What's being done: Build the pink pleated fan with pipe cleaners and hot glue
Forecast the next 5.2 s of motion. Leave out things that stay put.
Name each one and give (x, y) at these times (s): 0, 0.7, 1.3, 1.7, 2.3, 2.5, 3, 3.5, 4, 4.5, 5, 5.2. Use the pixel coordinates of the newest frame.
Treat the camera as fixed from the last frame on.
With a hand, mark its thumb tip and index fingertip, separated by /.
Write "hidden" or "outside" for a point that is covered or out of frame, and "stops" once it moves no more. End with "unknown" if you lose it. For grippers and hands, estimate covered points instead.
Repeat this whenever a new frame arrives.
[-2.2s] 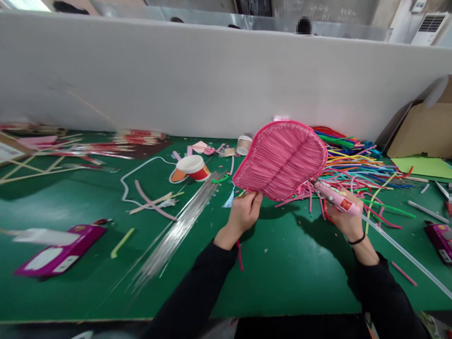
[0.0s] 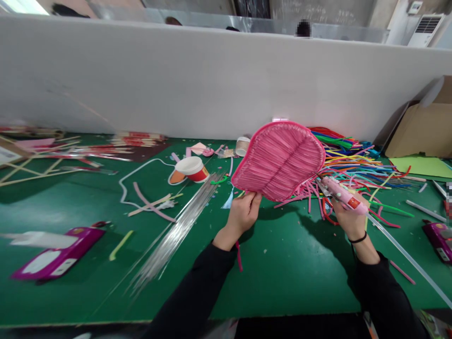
pink hot glue gun: (345, 195) (346, 194) (336, 202) (332, 204) stops
right hand: (333, 193)/(327, 188) (335, 193)/(330, 185) (326, 199)/(326, 205) (321, 201)/(326, 208) (321, 201)/(329, 211) (321, 200)/(329, 212) (321, 200)/(330, 212) (322, 202)/(331, 213) (321, 201)/(331, 212) stops

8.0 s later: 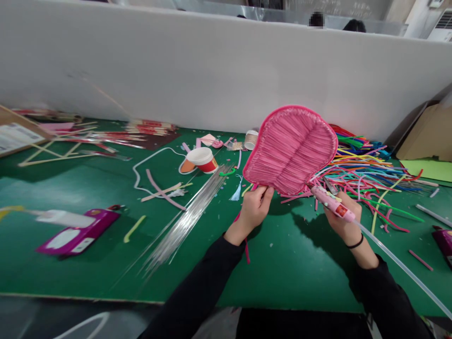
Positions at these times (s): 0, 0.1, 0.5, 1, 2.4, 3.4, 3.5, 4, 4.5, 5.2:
pink pleated fan: (291, 151) (291, 151) (291, 150) (289, 149) (290, 149) (292, 150) (292, 150) (292, 150) (292, 153) (301, 160)
pink hot glue gun: (333, 203) (333, 203) (332, 204) (331, 206) (326, 207) (324, 209) (324, 209) (323, 209) (322, 211) (314, 213)
left hand: (272, 189)/(266, 202) (272, 188)/(266, 202) (272, 188)/(266, 202) (270, 188)/(266, 202) (271, 188)/(266, 202) (271, 189)/(265, 202) (271, 189)/(265, 202) (272, 188)/(265, 202) (278, 188)/(272, 202) (285, 192)/(281, 205)
right hand: (326, 201)/(335, 212) (326, 201)/(335, 212) (325, 203)/(333, 211) (325, 203)/(333, 213) (324, 206)/(331, 215) (322, 208)/(329, 216) (321, 208)/(329, 216) (321, 209)/(328, 216) (317, 209)/(322, 214) (311, 212)/(315, 216)

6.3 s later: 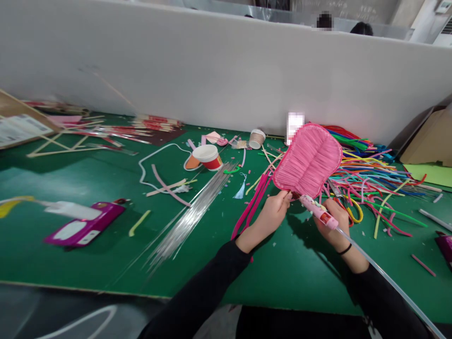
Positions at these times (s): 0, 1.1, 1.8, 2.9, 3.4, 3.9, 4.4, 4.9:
pink pleated fan: (308, 161) (302, 157) (299, 155) stops
left hand: (291, 194)/(287, 205) (287, 191)/(284, 202) (285, 189)/(283, 200) stops

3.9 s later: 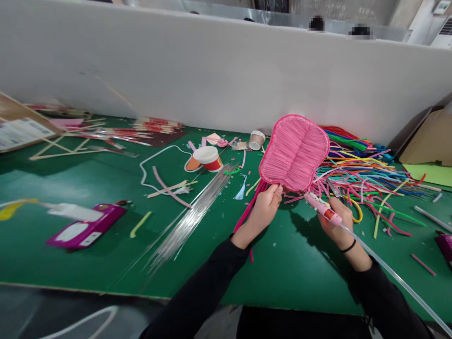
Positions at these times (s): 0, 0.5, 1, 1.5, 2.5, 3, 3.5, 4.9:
pink pleated fan: (295, 153) (295, 154) (296, 154) (296, 154) (293, 152) (280, 147) (267, 141) hidden
pink hot glue gun: (323, 208) (324, 208) (322, 210) (322, 209) (326, 206) (325, 200) (324, 194) (300, 201)
long hot pink pipe cleaner: (251, 255) (251, 255) (251, 255) (251, 255) (251, 255) (251, 255) (251, 255) (249, 225)

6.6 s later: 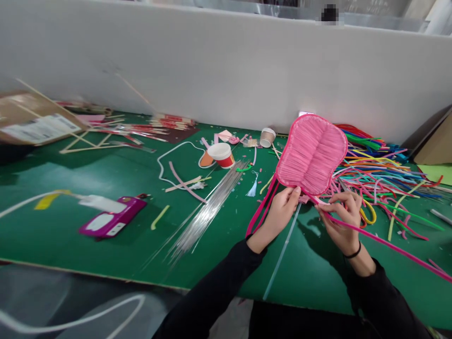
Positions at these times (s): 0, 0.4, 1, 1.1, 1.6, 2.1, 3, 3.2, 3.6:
long hot pink pipe cleaner: (390, 244) (390, 239) (393, 228) (393, 230) (393, 243) (394, 226) (406, 203) (408, 204) (409, 206)
right hand: (320, 204)/(321, 209) (322, 209)/(323, 203) (331, 208)/(330, 206) (329, 211)/(326, 209) (329, 208)/(326, 205) (332, 201)/(331, 198) (336, 197)/(335, 194) stops

